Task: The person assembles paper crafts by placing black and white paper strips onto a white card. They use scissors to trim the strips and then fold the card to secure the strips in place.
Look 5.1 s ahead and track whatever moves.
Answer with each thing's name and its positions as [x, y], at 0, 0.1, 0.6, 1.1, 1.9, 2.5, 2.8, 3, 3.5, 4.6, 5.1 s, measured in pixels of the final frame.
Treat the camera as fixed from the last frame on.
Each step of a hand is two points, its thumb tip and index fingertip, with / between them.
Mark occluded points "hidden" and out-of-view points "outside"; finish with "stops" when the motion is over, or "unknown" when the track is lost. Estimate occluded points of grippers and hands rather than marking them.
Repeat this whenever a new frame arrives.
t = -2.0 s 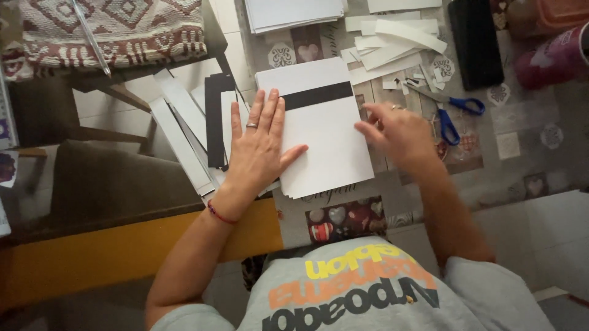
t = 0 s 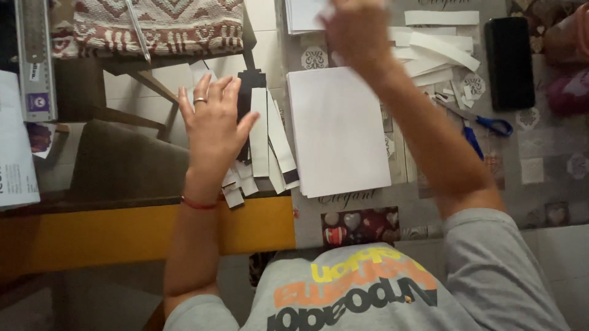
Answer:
white card with black stripe: [311, 11] [336, 5] stops
black adhesive strip: [245, 103] [245, 103] [243, 114] [245, 100] [366, 119] [349, 101] [348, 99] [351, 99] [344, 100] [428, 121] [456, 90]
left hand: [258, 116]/[237, 82] [264, 128]/[235, 81] [262, 130]/[234, 88] [248, 108]/[239, 98] [321, 119]/[335, 110] [357, 196]/[373, 174] [350, 188]/[369, 171] [352, 187]/[370, 172] [354, 188]/[371, 171] [376, 128]/[372, 127] [386, 94]/[400, 98]
right hand: [327, 22]/[312, 15] [289, 57]/[280, 45] [248, 94]/[244, 78] [263, 80]/[266, 75] [387, 114]/[377, 108] [375, 96]/[371, 92] [376, 93]/[370, 89] [382, 90]/[378, 82] [379, 94]/[378, 99] [457, 118]/[465, 102] [482, 151]/[492, 125]

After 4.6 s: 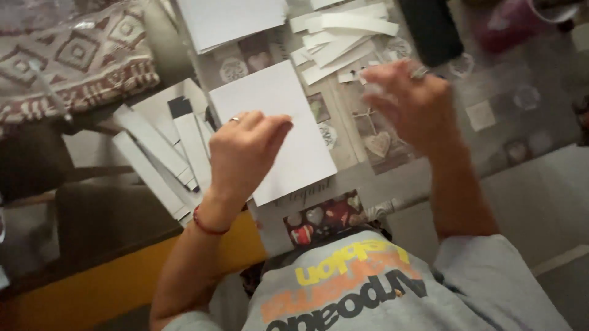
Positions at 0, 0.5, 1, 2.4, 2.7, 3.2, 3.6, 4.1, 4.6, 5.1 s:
black adhesive strip: [299, 116] [298, 81] [320, 81] [338, 81] [340, 81] [341, 82] [331, 83] [274, 104] [258, 127] [236, 85]
blue-handled scissors: hidden [405, 89] [424, 95] [394, 113] [395, 113] [400, 114] [413, 106] [389, 99] [335, 115] [335, 115]
left hand: [289, 126]/[285, 126] [286, 91]/[304, 90] [304, 87]/[324, 90] [329, 87]/[346, 90] [331, 87]/[348, 91] [333, 87]/[350, 91] [324, 87]/[340, 91] [270, 108]/[276, 100] [255, 131]/[259, 118] [224, 113]/[228, 102]
right hand: [365, 93]/[369, 76] [423, 112]/[425, 84] [419, 115]/[433, 100] [372, 144]/[376, 127] [372, 143]/[376, 129] [371, 141]/[379, 133] [385, 126]/[398, 117] [396, 126]/[413, 95] [271, 93]/[269, 72] [264, 58]/[260, 54]

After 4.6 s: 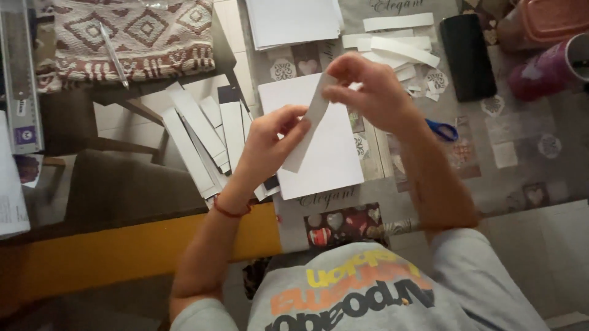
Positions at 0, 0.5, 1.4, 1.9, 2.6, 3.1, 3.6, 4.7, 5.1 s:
black adhesive strip: [309, 122] [297, 81] [298, 100] stops
left hand: [307, 124]/[312, 114] [281, 103]/[285, 95] [282, 112]/[298, 77] [288, 115]/[298, 78] [285, 115]/[300, 77] [286, 114]/[302, 77] [287, 115]/[301, 78] [296, 121]/[302, 79] [296, 121]/[302, 78]
right hand: [327, 93]/[330, 74] [328, 61]/[328, 56] [298, 103]/[296, 91] [298, 99]/[297, 91] [299, 96]/[295, 84] [300, 97]/[296, 85] stops

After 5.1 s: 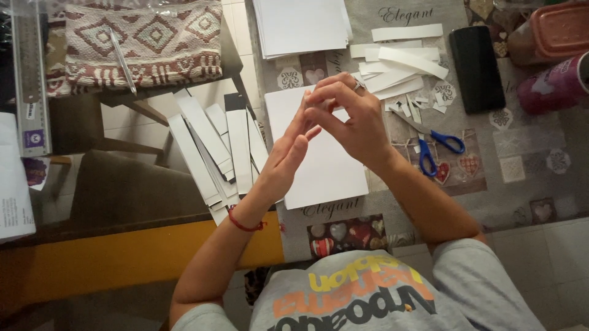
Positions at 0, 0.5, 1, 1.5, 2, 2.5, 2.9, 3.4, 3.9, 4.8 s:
left hand: [303, 137]/[309, 92] [300, 135]/[308, 91] [299, 134]/[302, 91] [307, 138]/[302, 94] [308, 139]/[304, 94] [312, 140]/[304, 95] [315, 144]/[308, 96] [311, 142]/[306, 94] [315, 144]/[306, 95] [293, 126]/[298, 119]
right hand: [307, 108]/[308, 98] [309, 108]/[306, 98] [305, 111]/[303, 103] [308, 115]/[308, 110] [305, 116]/[306, 110] [310, 114]/[311, 111] [312, 110]/[311, 107] [308, 112]/[308, 104] [309, 115]/[314, 112] [356, 89]/[355, 92]

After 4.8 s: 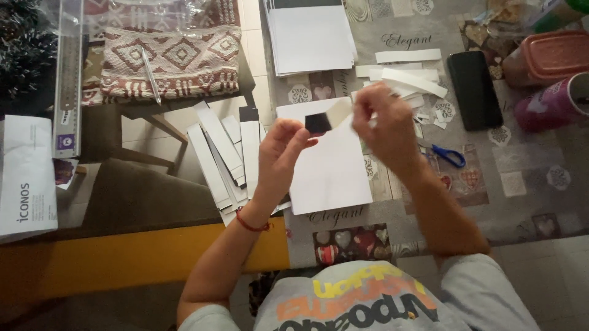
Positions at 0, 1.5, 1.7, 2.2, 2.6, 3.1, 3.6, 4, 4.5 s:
black adhesive strip: [318, 122] [312, 114] [322, 120] [325, 119] [345, 123] [323, 143] [321, 141] [323, 122] [318, 129]
white backing paper strip: [342, 112] [409, 96] stops
left hand: [302, 133]/[307, 128] [279, 125]/[290, 120] [284, 128]/[295, 122] [282, 122]/[283, 120] [290, 125]/[305, 127] [288, 142]/[289, 142] [288, 134]/[279, 139] [289, 116]/[280, 125] [282, 121]/[272, 129]
right hand: [359, 103]/[359, 106] [344, 139]/[357, 113] [347, 131]/[354, 119] [370, 124]/[371, 120] [379, 121]/[377, 115] [363, 135]/[359, 129] [359, 135]/[359, 135] [355, 111]/[358, 116] [351, 122]/[353, 126]

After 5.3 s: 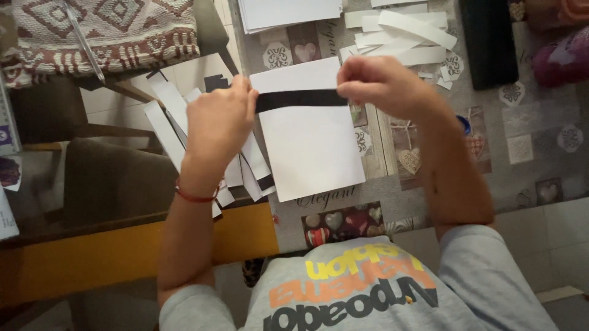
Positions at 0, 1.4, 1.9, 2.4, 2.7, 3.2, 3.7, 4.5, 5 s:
right hand: [342, 93]/[343, 98] [340, 81]/[344, 87] [340, 81]/[344, 88] [341, 82]/[343, 87] [339, 83]/[342, 88] [339, 82]/[342, 88] [340, 82]/[342, 89] [339, 83]/[341, 87] [340, 80]/[343, 84]

